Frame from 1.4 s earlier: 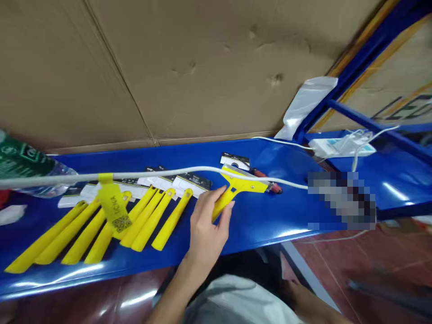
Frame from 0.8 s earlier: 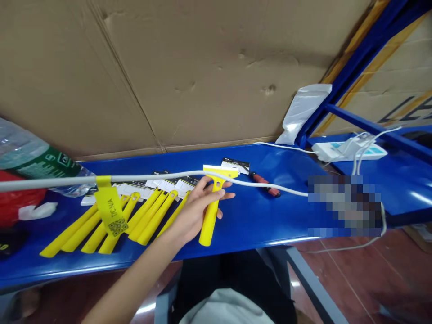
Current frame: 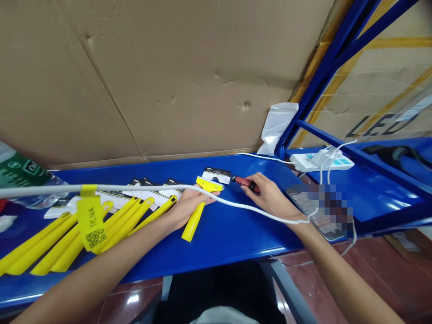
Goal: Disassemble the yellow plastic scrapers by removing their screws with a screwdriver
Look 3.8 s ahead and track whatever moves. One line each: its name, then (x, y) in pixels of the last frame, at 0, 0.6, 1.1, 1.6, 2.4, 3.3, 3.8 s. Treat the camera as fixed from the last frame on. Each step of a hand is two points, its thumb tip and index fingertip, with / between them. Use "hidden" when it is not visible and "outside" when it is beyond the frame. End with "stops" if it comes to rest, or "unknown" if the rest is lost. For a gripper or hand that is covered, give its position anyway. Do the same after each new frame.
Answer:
yellow plastic scraper: (200, 205) (199, 213) (199, 214) (198, 213) (197, 213) (199, 215) (202, 215)
red and black screwdriver: (241, 181) (252, 180) (248, 182) (237, 183) (228, 177) (228, 179) hidden
left hand: (218, 198)/(217, 188) (218, 199)/(216, 191) (218, 202)/(215, 193) (216, 197)/(214, 194) (212, 193)/(211, 194) (215, 197)/(214, 198) (215, 198)/(221, 199)
right hand: (243, 185)/(243, 184) (262, 174)/(275, 173) (257, 177)/(270, 175) (243, 177)/(256, 178) (232, 165)/(235, 163) (227, 177)/(229, 163) unknown

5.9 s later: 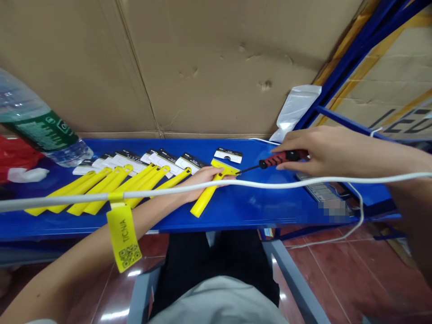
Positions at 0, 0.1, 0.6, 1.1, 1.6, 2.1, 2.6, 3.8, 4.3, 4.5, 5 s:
yellow plastic scraper: (212, 185) (210, 183) (208, 181) (206, 181) (206, 181) (208, 182) (211, 171) (214, 173) (212, 176) (212, 177) (210, 184)
red and black screwdriver: hidden (281, 156) (372, 210) (367, 211) (373, 210) (367, 214) (371, 216) (368, 210) (345, 192) (342, 188) (343, 184)
left hand: (226, 169)/(230, 169) (224, 168)/(230, 169) (218, 163)/(227, 166) (216, 163)/(223, 165) (217, 163)/(227, 166) (217, 160)/(228, 163) (211, 141)/(224, 148) (220, 148)/(225, 151) (224, 152)/(224, 158) (223, 154)/(225, 159) (218, 165)/(228, 167)

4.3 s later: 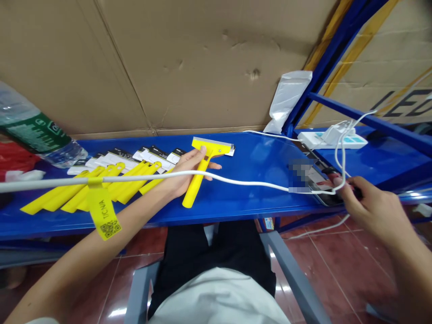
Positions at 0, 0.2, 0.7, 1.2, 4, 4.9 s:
yellow plastic scraper: (201, 169) (201, 170) (201, 177) (202, 178) (207, 180) (207, 182)
red and black screwdriver: (336, 178) (333, 174) (334, 171) (328, 166) (305, 163) (310, 156)
left hand: (211, 144)/(213, 150) (210, 146)/(214, 151) (208, 158)/(218, 159) (210, 160)/(218, 160) (220, 163)/(216, 165) (220, 164)/(219, 167)
right hand: (330, 179)/(343, 190) (326, 173)/(340, 186) (332, 172)/(342, 185) (330, 168)/(337, 182) (292, 175)/(311, 174) (296, 163)/(316, 171)

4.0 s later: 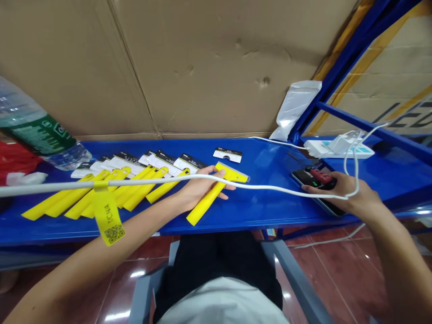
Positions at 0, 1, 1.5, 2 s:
red and black screwdriver: (313, 173) (319, 166) (329, 178) hidden
right hand: (300, 186)/(320, 184) (305, 173)/(324, 181) (313, 193)/(326, 191) unknown

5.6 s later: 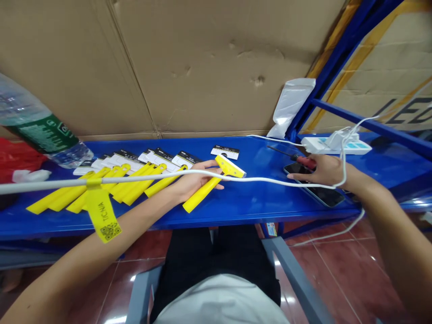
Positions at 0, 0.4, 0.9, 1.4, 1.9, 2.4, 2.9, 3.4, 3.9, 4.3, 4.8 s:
red and black screwdriver: (303, 161) (300, 159) (279, 152) (263, 143) (254, 150) (254, 150) (251, 156) (245, 145) (240, 140) (235, 140) (231, 138)
right hand: (289, 176)/(307, 170) (287, 173)/(308, 170) (273, 152)/(281, 162) (265, 131)/(277, 127) (255, 141)/(269, 138) (251, 143)/(264, 139) (245, 157)/(249, 151) (239, 142)/(245, 138) (229, 145)/(235, 135) (225, 139)/(229, 132) (221, 136)/(224, 127)

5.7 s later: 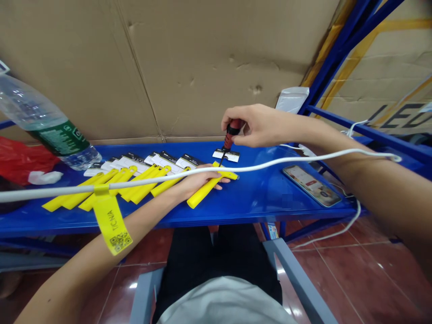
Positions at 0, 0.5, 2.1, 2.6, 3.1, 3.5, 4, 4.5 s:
yellow plastic scraper: (211, 184) (211, 183) (206, 169) (201, 163) (202, 171) (218, 179) (217, 181) (214, 182)
red and black screwdriver: (229, 139) (235, 142) (295, 166) (295, 166) (296, 166) (299, 165) (296, 166) (294, 168)
left hand: (225, 174)/(229, 174) (226, 174)/(228, 175) (215, 157)/(213, 141) (208, 152)/(203, 134) (220, 166)/(219, 158) (224, 184)/(239, 182) (211, 185)/(233, 186) (213, 188)/(233, 187)
right hand: (224, 144)/(228, 135) (232, 150)/(235, 142) (286, 175)/(293, 175) unknown

